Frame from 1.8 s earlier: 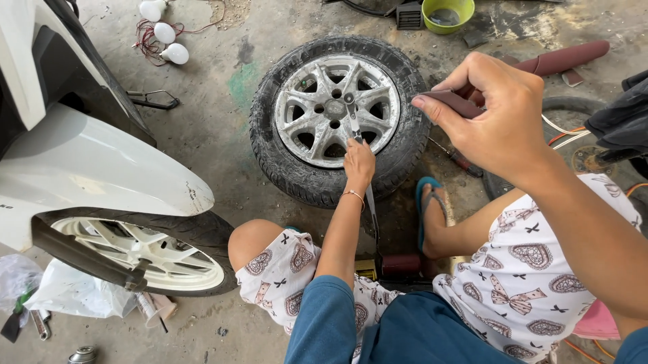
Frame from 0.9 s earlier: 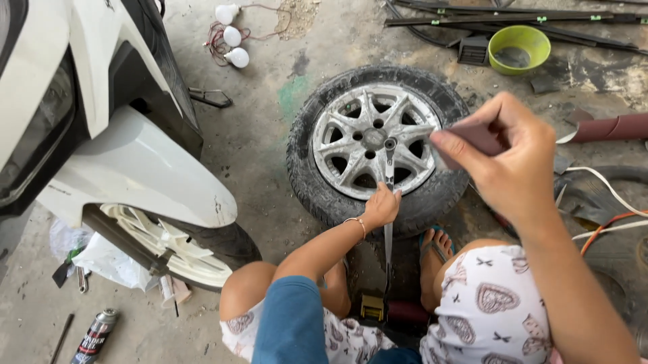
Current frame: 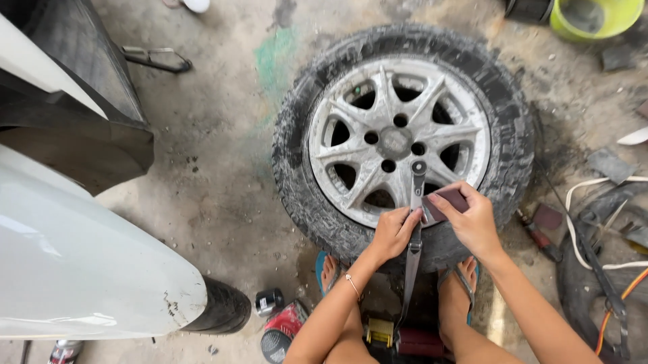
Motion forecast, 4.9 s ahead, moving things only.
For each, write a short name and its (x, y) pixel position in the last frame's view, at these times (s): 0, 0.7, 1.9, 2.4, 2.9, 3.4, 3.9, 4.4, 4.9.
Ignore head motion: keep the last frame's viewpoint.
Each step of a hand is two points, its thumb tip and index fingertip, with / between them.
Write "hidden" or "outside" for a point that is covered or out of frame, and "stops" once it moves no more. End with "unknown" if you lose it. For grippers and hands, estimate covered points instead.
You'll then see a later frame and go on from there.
folded maroon sandpaper: (447, 203) (433, 189) (435, 196) (425, 199) (420, 197) (416, 188) (418, 207) (420, 200) (416, 184)
metal windshield wiper arm: (415, 240) (416, 238) (415, 235) (405, 239) stops
left hand: (422, 209)/(417, 226) (426, 239)/(415, 223) (423, 237)/(414, 220) (413, 237)/(402, 224) stops
right hand: (428, 195)/(437, 195) (418, 179)/(432, 189) (417, 186)/(432, 195) (408, 186)/(422, 196) (407, 182)/(419, 194) (404, 180)/(415, 190) (404, 192)/(416, 202) (403, 186)/(415, 196) (402, 178)/(415, 190)

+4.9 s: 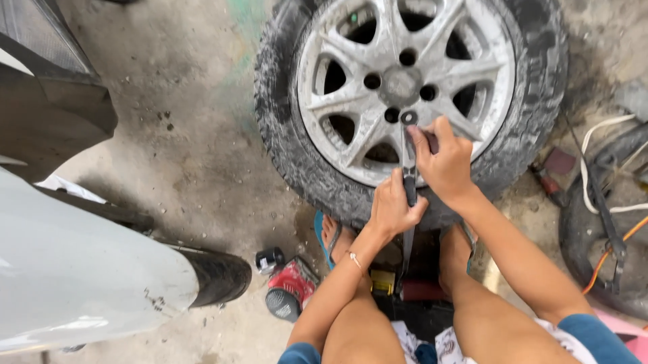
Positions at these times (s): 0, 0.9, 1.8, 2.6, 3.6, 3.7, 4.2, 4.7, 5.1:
folded maroon sandpaper: (426, 142) (421, 144) (424, 142) (455, 125) (454, 136) (436, 161) (477, 122) (419, 180) (456, 125)
metal windshield wiper arm: (410, 201) (411, 202) (410, 203) (412, 201) (410, 203) (414, 199) (424, 201) stops
left hand: (421, 202)/(407, 185) (421, 200)/(408, 183) (418, 200)/(405, 187) (420, 201)/(406, 185) (419, 201)/(406, 188) (422, 199)/(410, 187) (428, 198)/(417, 191) (427, 199)/(419, 197) (430, 200)/(418, 196)
right hand: (409, 136)/(425, 147) (406, 137)/(422, 149) (408, 132)/(425, 144) (440, 110)/(457, 127) (423, 132)/(438, 141) (420, 147)/(435, 156) (444, 122)/(458, 136) (414, 163)/(427, 173) (433, 125)/(446, 139)

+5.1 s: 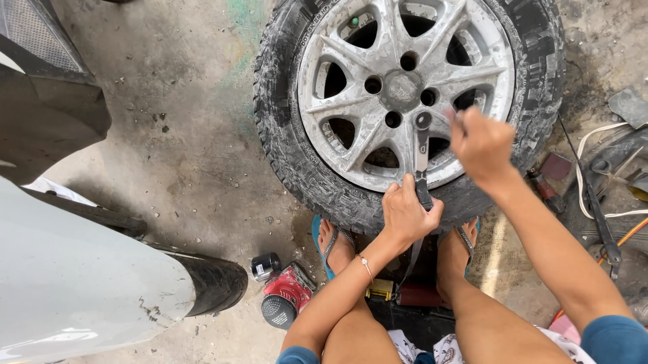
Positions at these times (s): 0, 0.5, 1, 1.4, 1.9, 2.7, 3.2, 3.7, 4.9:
folded maroon sandpaper: (459, 123) (394, 171) (387, 176) (429, 125) (451, 122) (481, 140) (444, 185) (531, 141) (445, 179)
left hand: (432, 200)/(420, 195) (432, 198)/(419, 196) (431, 195)/(420, 198) (437, 196)/(424, 193) (438, 196)/(422, 192) (438, 197)/(425, 193) (440, 194)/(424, 190) (449, 200)/(422, 181) (437, 210)/(420, 163)
right hand: (435, 123)/(448, 137) (404, 150)/(417, 171) (391, 170)/(401, 184) (424, 114)/(431, 135) (437, 121)/(448, 136) (455, 142)/(474, 156) (439, 173)/(447, 182) (515, 130)/(532, 144) (431, 171)/(454, 182)

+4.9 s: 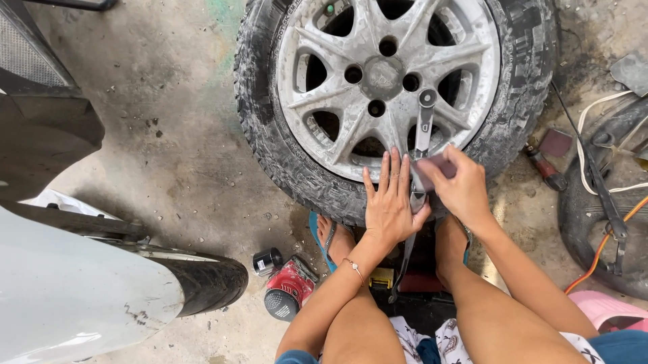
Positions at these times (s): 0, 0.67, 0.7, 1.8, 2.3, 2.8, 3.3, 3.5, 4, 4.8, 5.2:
folded maroon sandpaper: (432, 171) (434, 181) (435, 181) (435, 170) (434, 166) (431, 185) (429, 161) (427, 162) (427, 183) (430, 157) (449, 144)
left hand: (426, 203)/(405, 156) (427, 204)/(406, 155) (426, 204)/(406, 155) (429, 202)/(407, 155) (428, 203)/(407, 155) (428, 202)/(408, 154) (427, 199)/(407, 154) (428, 199)/(407, 155) (429, 202)/(408, 154) (424, 195)/(406, 182) (421, 194)/(404, 183)
right hand: (418, 163)/(441, 174) (418, 176)/(439, 181) (417, 174)/(437, 180) (416, 162)/(437, 170) (419, 163)/(441, 174) (408, 172)/(432, 180) (412, 156)/(434, 162) (410, 161)/(432, 166) (410, 173)/(431, 178) (418, 149)/(434, 153) (432, 145)/(446, 151)

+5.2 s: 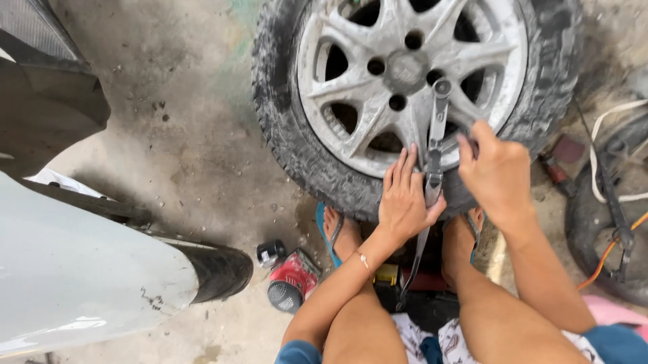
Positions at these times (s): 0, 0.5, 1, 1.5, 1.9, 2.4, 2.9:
folded maroon sandpaper: (470, 148) (460, 159) (468, 160) (471, 161) (485, 164) (443, 195) (441, 185)
left hand: (438, 196)/(422, 185) (441, 196)/(420, 187) (447, 206)/(423, 198) (450, 201)/(425, 192) (432, 203)/(427, 181) (432, 202)/(423, 191) (434, 201)/(424, 189)
right hand: (452, 147)/(466, 154) (447, 153)/(469, 168) (457, 149)/(474, 161) (461, 148)/(472, 160) (478, 152)/(484, 160) (430, 184)/(449, 190) (430, 174)/(446, 181)

